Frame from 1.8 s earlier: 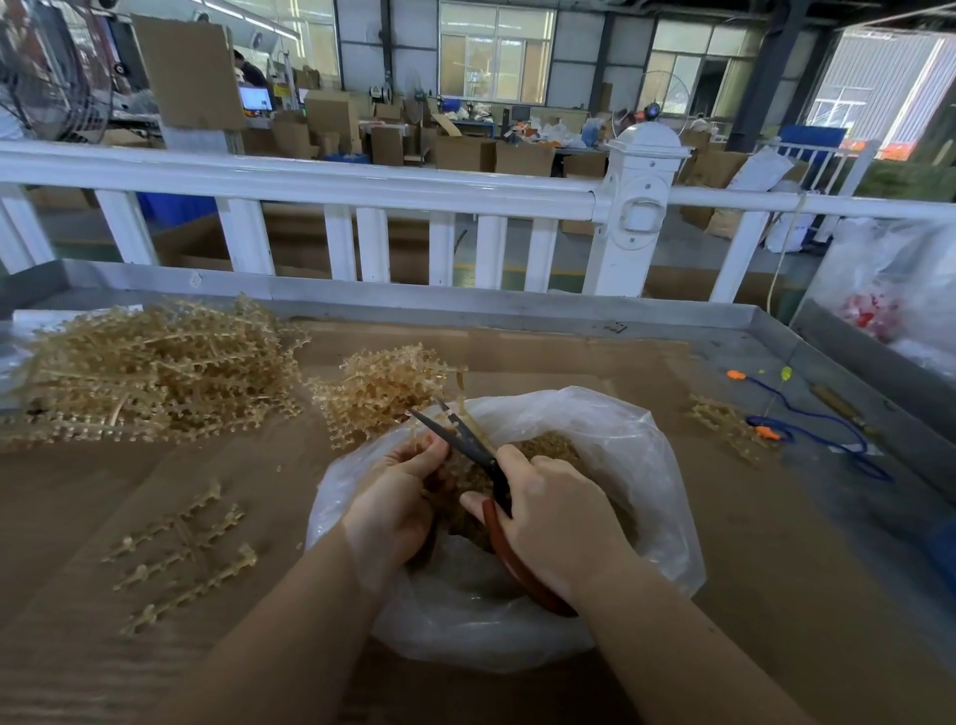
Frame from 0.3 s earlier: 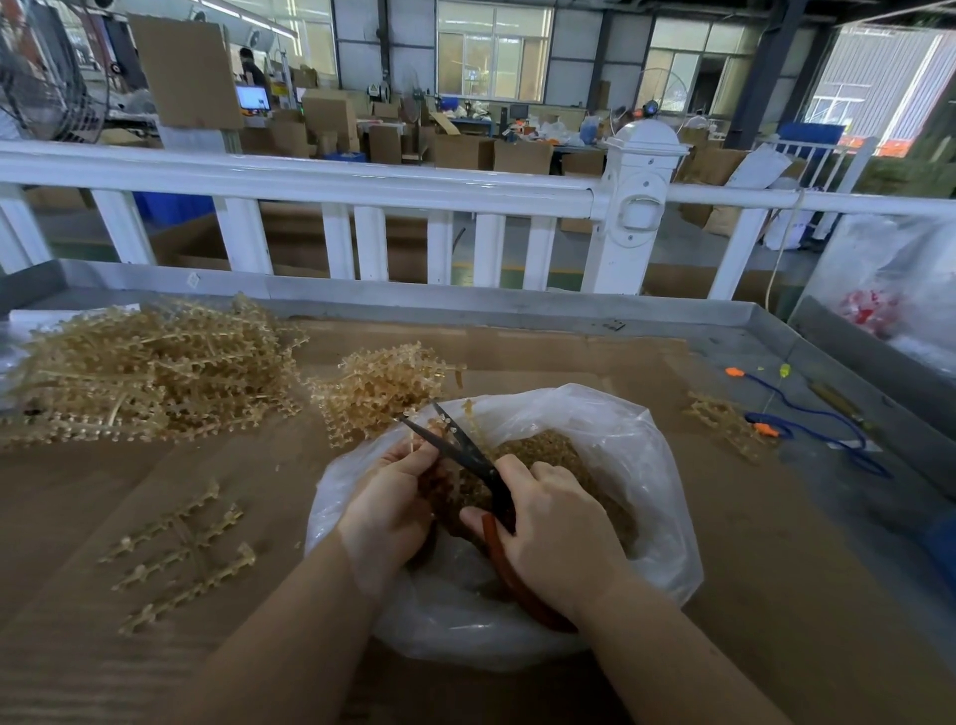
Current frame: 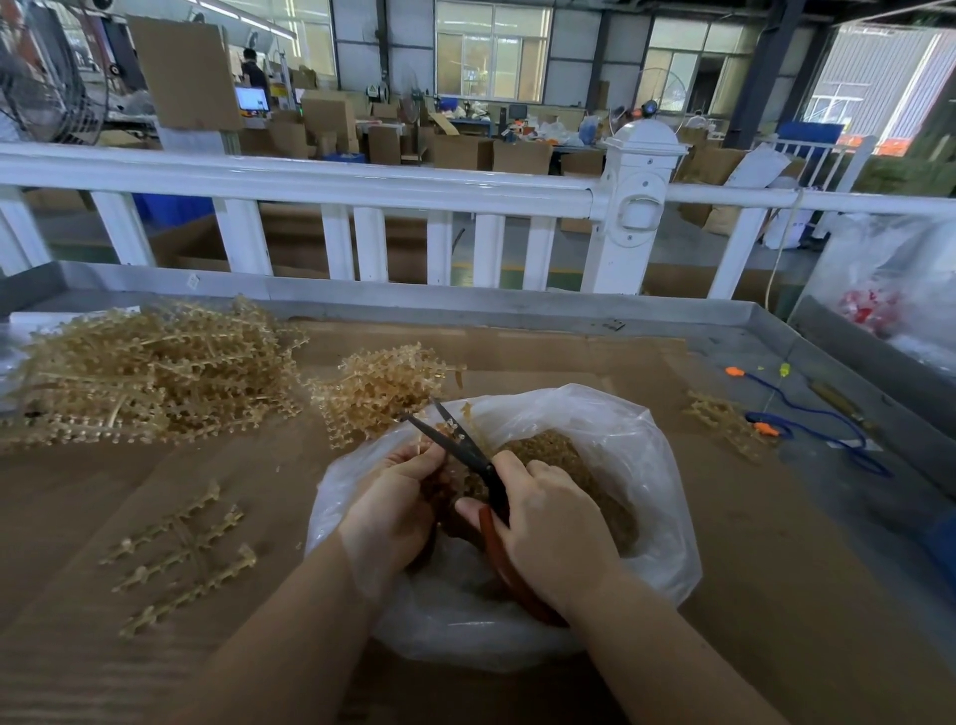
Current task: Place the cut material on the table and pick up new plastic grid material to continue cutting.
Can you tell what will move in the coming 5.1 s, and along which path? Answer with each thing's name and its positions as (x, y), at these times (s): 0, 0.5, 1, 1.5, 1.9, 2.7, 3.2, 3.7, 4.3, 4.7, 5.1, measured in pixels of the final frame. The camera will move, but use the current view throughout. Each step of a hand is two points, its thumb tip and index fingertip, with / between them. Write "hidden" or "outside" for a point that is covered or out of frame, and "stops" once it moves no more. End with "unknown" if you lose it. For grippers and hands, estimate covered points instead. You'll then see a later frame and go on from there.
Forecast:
right hand: (460, 493)/(483, 466) (465, 508)/(485, 470) (466, 513)/(486, 475) (453, 493)/(479, 474) (459, 496)/(484, 476) (468, 503)/(488, 471) (471, 507)/(490, 478) (472, 506)/(489, 478) (468, 498)/(490, 477) (459, 493)/(487, 476) (472, 508)/(496, 492)

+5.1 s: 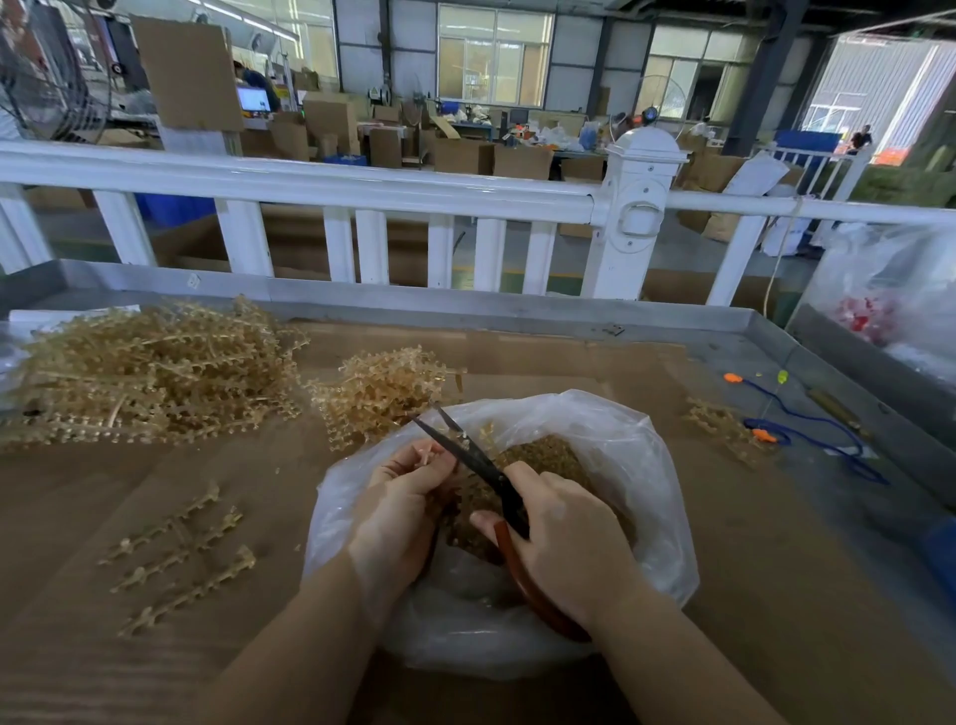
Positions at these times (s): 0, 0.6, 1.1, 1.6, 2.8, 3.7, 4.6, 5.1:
red-handled scissors: (508, 495) (504, 493) (491, 484) (508, 477) (500, 488) (499, 491) (524, 477) (529, 474)
golden plastic grid piece: (457, 459) (458, 459) (454, 458) (460, 455) (445, 448) (446, 446) (455, 436) (475, 425)
left hand: (459, 460)/(464, 451) (446, 465)/(467, 453) (449, 456)/(475, 458) (452, 442)/(476, 454) (449, 453)/(454, 455) (454, 449)/(463, 454) (447, 477)/(466, 447) (450, 444)/(467, 438)
right hand: (473, 511)/(496, 496) (473, 512)/(492, 489) (457, 497)/(479, 471) (469, 484)/(497, 480) (467, 505)/(489, 464) (461, 504)/(496, 500) (485, 482)/(494, 469) (490, 477)/(503, 476)

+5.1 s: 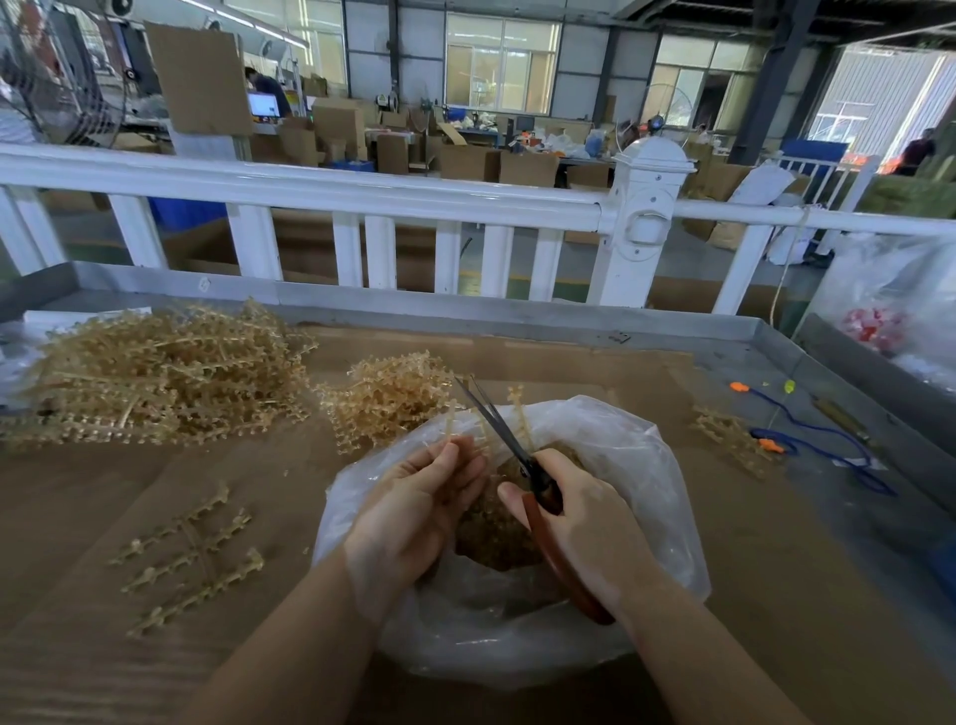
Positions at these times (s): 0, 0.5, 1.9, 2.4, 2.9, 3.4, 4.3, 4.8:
red-handled scissors: (538, 480) (533, 486) (536, 485) (518, 486) (519, 487) (519, 487) (519, 487) (540, 474)
left hand: (459, 449)/(476, 443) (478, 454)/(482, 449) (446, 429)/(463, 435) (449, 426)/(469, 430) (448, 436)/(470, 434) (447, 437)/(468, 434) (445, 439)/(470, 437) (456, 436)/(478, 428)
right hand: (500, 482)/(512, 481) (492, 493)/(503, 482) (516, 500)/(527, 467) (502, 494)/(505, 464) (509, 492)/(511, 476) (521, 508)/(525, 495) (507, 506)/(526, 500) (511, 475)/(516, 459)

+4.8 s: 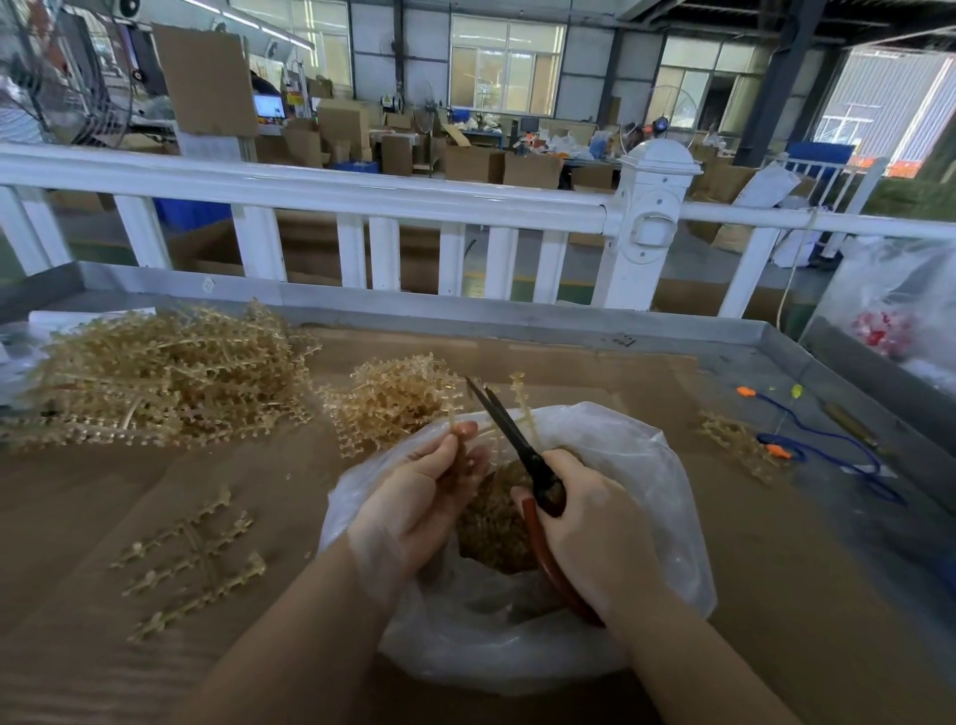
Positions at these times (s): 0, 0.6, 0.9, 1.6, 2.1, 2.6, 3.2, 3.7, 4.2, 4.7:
red-handled scissors: (544, 480) (537, 473) (531, 476) (515, 498) (513, 498) (512, 501) (518, 507) (519, 507) (521, 496) (507, 500)
golden plastic grid piece: (488, 426) (480, 413) (462, 415) (457, 439) (462, 443) stops
left hand: (459, 441)/(481, 433) (450, 448)/(450, 420) (444, 434)/(434, 414) (437, 447)/(428, 423) (446, 457)/(434, 438) (447, 460)/(434, 434) (450, 462)/(441, 435) (451, 458)/(451, 438) (451, 461)/(455, 446) (454, 464)/(462, 448)
right hand: (514, 480)/(520, 464) (494, 479)/(520, 486) (482, 485)/(501, 478) (481, 513)/(495, 485) (477, 509)/(490, 487) (472, 512)/(499, 504) (474, 520)/(506, 515) (480, 517)/(501, 502) (485, 510)/(503, 495) (469, 509)/(487, 493)

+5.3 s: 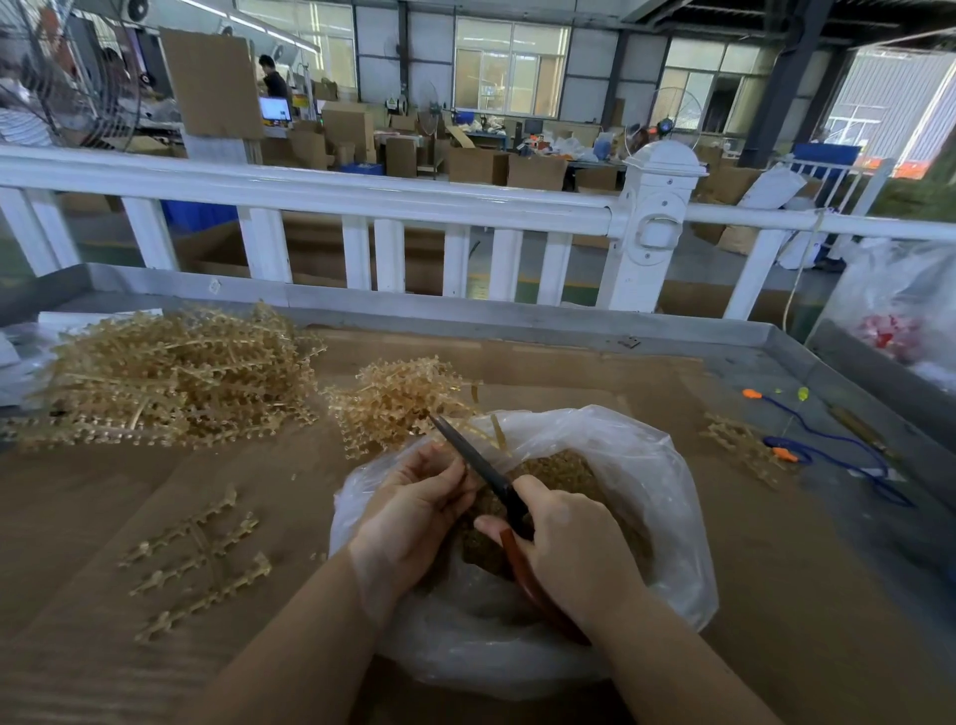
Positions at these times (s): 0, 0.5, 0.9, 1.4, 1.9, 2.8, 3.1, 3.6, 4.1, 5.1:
red-handled scissors: (514, 504) (528, 502) (534, 496) (531, 503) (526, 498) (524, 503) (523, 503) (520, 503) (523, 505) (545, 484)
golden plastic grid piece: (474, 448) (482, 456) (483, 446) (484, 458) (489, 462) (493, 467) (496, 467) (496, 466) (497, 467) (457, 455)
left hand: (469, 473)/(466, 441) (455, 448)/(469, 444) (454, 450)/(454, 446) (453, 454)/(460, 444) (462, 462)/(460, 454) (471, 470)/(463, 461) (476, 472)/(465, 464) (476, 474)/(464, 464) (479, 470)/(472, 462) (453, 460)/(416, 447)
right hand: (472, 512)/(497, 501) (491, 510)/(513, 499) (494, 500)/(508, 488) (490, 513)/(502, 483) (484, 506)/(501, 499) (484, 506)/(501, 494) (483, 508)/(502, 495) (484, 505)/(506, 499) (487, 511)/(509, 503) (524, 488)/(549, 457)

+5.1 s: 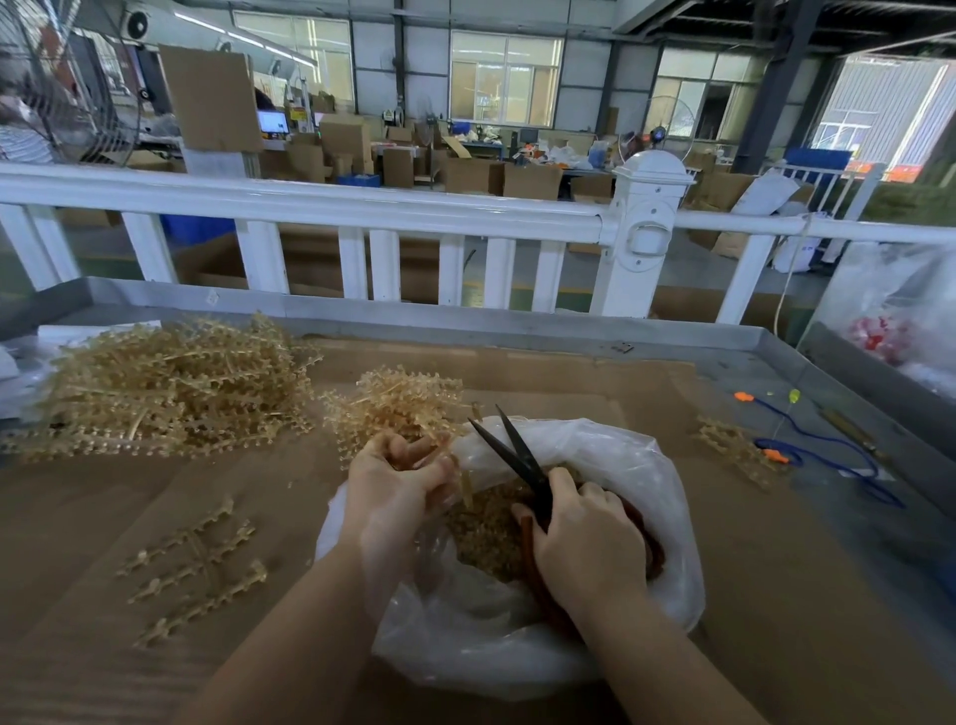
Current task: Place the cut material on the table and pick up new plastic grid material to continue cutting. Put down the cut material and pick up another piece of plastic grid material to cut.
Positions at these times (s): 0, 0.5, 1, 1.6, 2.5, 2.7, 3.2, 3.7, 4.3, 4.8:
red-handled scissors: (539, 489) (540, 492) (541, 490) (559, 480) (597, 451) (600, 445) (604, 441) (590, 444) (564, 472) (544, 476)
golden plastic grid piece: (451, 460) (436, 466) (449, 419) (487, 450) (497, 406) (519, 391) (541, 388) (554, 411) stops
left hand: (447, 466)/(411, 454) (450, 445)/(433, 459) (441, 461)/(432, 443) (476, 479)/(476, 453) (499, 434)/(498, 420) (524, 418)/(528, 402) (540, 406)/(527, 395) (521, 425)/(534, 397) (386, 385)/(393, 369) (403, 398)/(405, 392)
right hand: (519, 493)/(543, 462) (517, 497)/(540, 470) (515, 496)/(541, 472) (531, 481)/(544, 471) (565, 448)/(573, 459) (567, 443)/(573, 449) (572, 438)/(578, 437) (561, 440)/(566, 441) (541, 466)/(559, 467) (519, 481)/(542, 454)

